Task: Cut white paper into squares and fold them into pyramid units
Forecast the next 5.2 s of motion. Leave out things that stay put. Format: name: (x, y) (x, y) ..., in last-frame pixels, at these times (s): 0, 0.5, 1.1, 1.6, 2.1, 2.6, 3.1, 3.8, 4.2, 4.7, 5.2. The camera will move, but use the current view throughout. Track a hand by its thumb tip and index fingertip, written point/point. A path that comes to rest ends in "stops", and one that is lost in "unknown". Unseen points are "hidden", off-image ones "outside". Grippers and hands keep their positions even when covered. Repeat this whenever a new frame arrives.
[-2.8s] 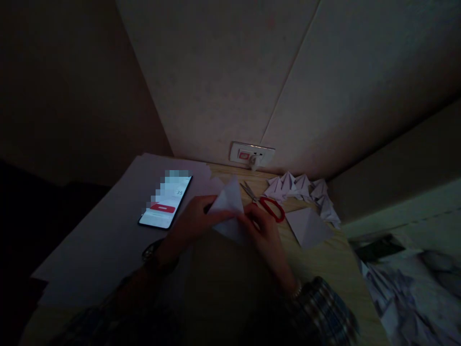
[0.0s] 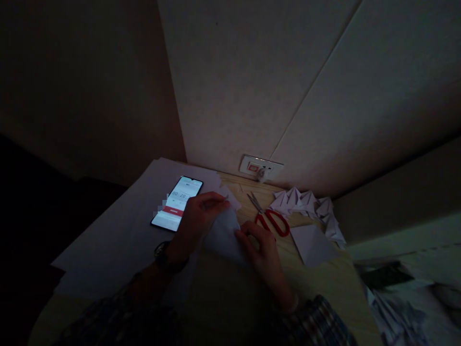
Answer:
white folded paper triangle: (225, 235) (232, 227) (247, 220) (252, 219) (247, 221) (250, 221) (244, 218) (239, 231) (226, 241) (221, 247) (232, 233)
left hand: (231, 203)/(225, 206) (234, 204)/(232, 204) (237, 217)/(235, 216) (239, 212)/(237, 213) (234, 216)/(235, 218) (231, 202)/(241, 202) (235, 207)/(236, 201) (238, 213)/(237, 206) (235, 209)/(232, 213) (235, 209)/(232, 209) (234, 215)/(234, 213)
right hand: (236, 230)/(241, 245) (243, 226)/(247, 241) (260, 219)/(260, 234) (265, 218)/(264, 232) (265, 224)/(257, 227) (264, 234)/(254, 220) (266, 217)/(257, 216) (248, 221)/(252, 238) (235, 233)/(244, 250) (229, 238)/(240, 255) (243, 225)/(248, 243)

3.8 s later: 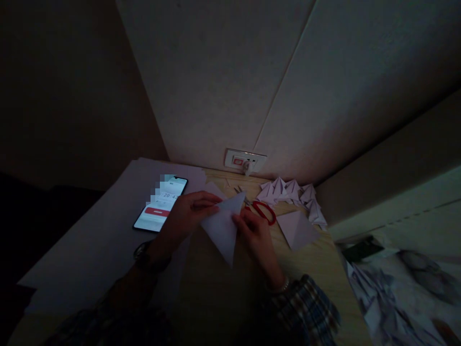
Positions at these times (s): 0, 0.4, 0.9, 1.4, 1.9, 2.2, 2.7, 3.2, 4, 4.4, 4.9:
white folded paper triangle: (224, 225) (211, 236) (206, 243) (217, 227) (228, 221) (229, 227) (228, 224) (229, 214) (236, 206) (234, 213) (220, 201)
left hand: (222, 207)/(221, 201) (218, 203)/(216, 208) (219, 204)/(215, 204) (219, 210)/(219, 208) (217, 204)/(214, 206) (221, 207)/(218, 209) (224, 210)/(228, 214) (215, 200)/(217, 203) (224, 203)/(222, 196) (229, 210)/(224, 197) (218, 199)/(210, 185)
right hand: (233, 215)/(238, 231) (221, 227)/(231, 243) (215, 233)/(227, 248) (228, 219)/(234, 235) (240, 213)/(246, 233) (237, 212)/(241, 210) (243, 215)/(239, 209) (276, 202)/(276, 204) unknown

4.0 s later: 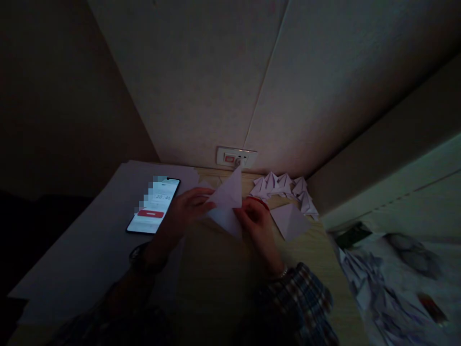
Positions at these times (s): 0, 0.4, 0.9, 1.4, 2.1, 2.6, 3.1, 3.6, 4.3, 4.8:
white folded paper triangle: (228, 202) (226, 209) (212, 199) (207, 194) (206, 193) (209, 196) stops
red-handled scissors: (252, 201) (252, 201) (246, 202) (251, 203) (232, 211) stops
left hand: (215, 200)/(214, 193) (221, 206)/(217, 194) (209, 197)/(201, 183) (197, 191)/(202, 186) (198, 191)/(204, 187) (204, 194)/(211, 190) (204, 194)/(210, 190) stops

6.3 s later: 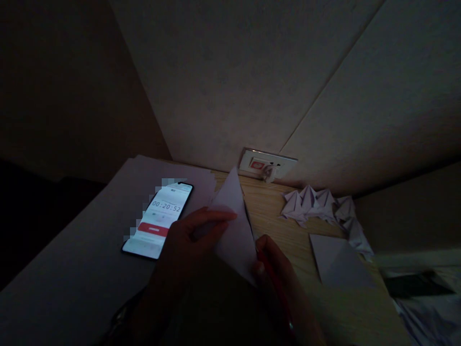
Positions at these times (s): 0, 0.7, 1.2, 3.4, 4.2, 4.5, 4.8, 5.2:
white folded paper triangle: (233, 225) (231, 221) (229, 220) (226, 216) (225, 216) (225, 217) (224, 217) (232, 226)
left hand: (226, 222)/(235, 217) (225, 219)/(232, 213) (224, 218)/(230, 212) (220, 215)/(226, 209) (219, 215)/(225, 208) (219, 215)/(225, 208) (219, 214)/(224, 208) (227, 220)/(233, 214)
right hand: (248, 262)/(253, 265) (262, 265)/(258, 263) unknown

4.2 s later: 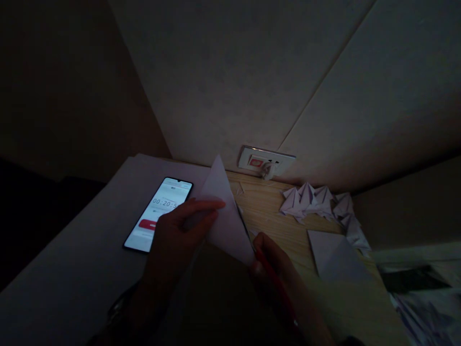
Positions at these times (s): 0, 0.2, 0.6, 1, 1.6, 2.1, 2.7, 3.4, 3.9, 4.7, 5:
white folded paper triangle: (223, 212) (223, 212) (222, 213) (229, 221) (238, 228) (238, 227) (237, 226) (227, 214) (223, 209) stops
red-handled scissors: (256, 251) (256, 251) (259, 252) (261, 243) (262, 248) (262, 247) (264, 242) (265, 249) (264, 257) (261, 253) (260, 254)
left hand: (217, 211)/(223, 205) (217, 211)/(223, 204) (216, 210)/(222, 205) (224, 215)/(230, 210) (232, 227)/(241, 217) (234, 227)/(242, 215) (232, 226)/(240, 215) (222, 213)/(224, 202) stops
right hand: (248, 258)/(256, 266) (246, 256)/(256, 263) (251, 256)/(258, 263) (264, 254)/(260, 257) (257, 252)/(256, 258) (256, 249)/(258, 259) (263, 247)/(261, 258) (269, 259)/(261, 264) (265, 268)/(261, 264) (260, 264)/(261, 264) (257, 260)/(261, 265)

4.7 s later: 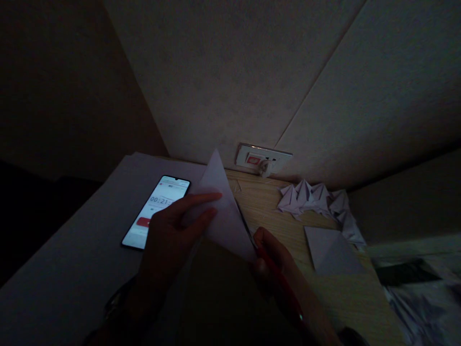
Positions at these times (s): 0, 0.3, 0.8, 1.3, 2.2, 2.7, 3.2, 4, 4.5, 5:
white folded paper triangle: (220, 207) (220, 207) (220, 207) (222, 209) (222, 208) (222, 209) (224, 213) (227, 213) (229, 214) (231, 217)
red-handled scissors: (257, 248) (256, 248) (259, 247) (257, 248) (256, 248) (258, 238) (265, 218) (260, 217) stops
left hand: (216, 207)/(219, 196) (216, 207)/(218, 195) (216, 207)/(217, 195) (218, 208)/(220, 197) (218, 210)/(222, 198) (217, 209)/(221, 197) (218, 212)/(223, 199) (219, 211)/(225, 200) (223, 215)/(229, 202) (226, 219)/(232, 204)
right hand: (255, 258)/(257, 259) (253, 254)/(257, 260) (261, 258)/(259, 258) (252, 258)/(258, 259) (249, 258)/(255, 260) (250, 244)/(263, 253) (260, 226)/(268, 217) (263, 228)/(264, 214) stops

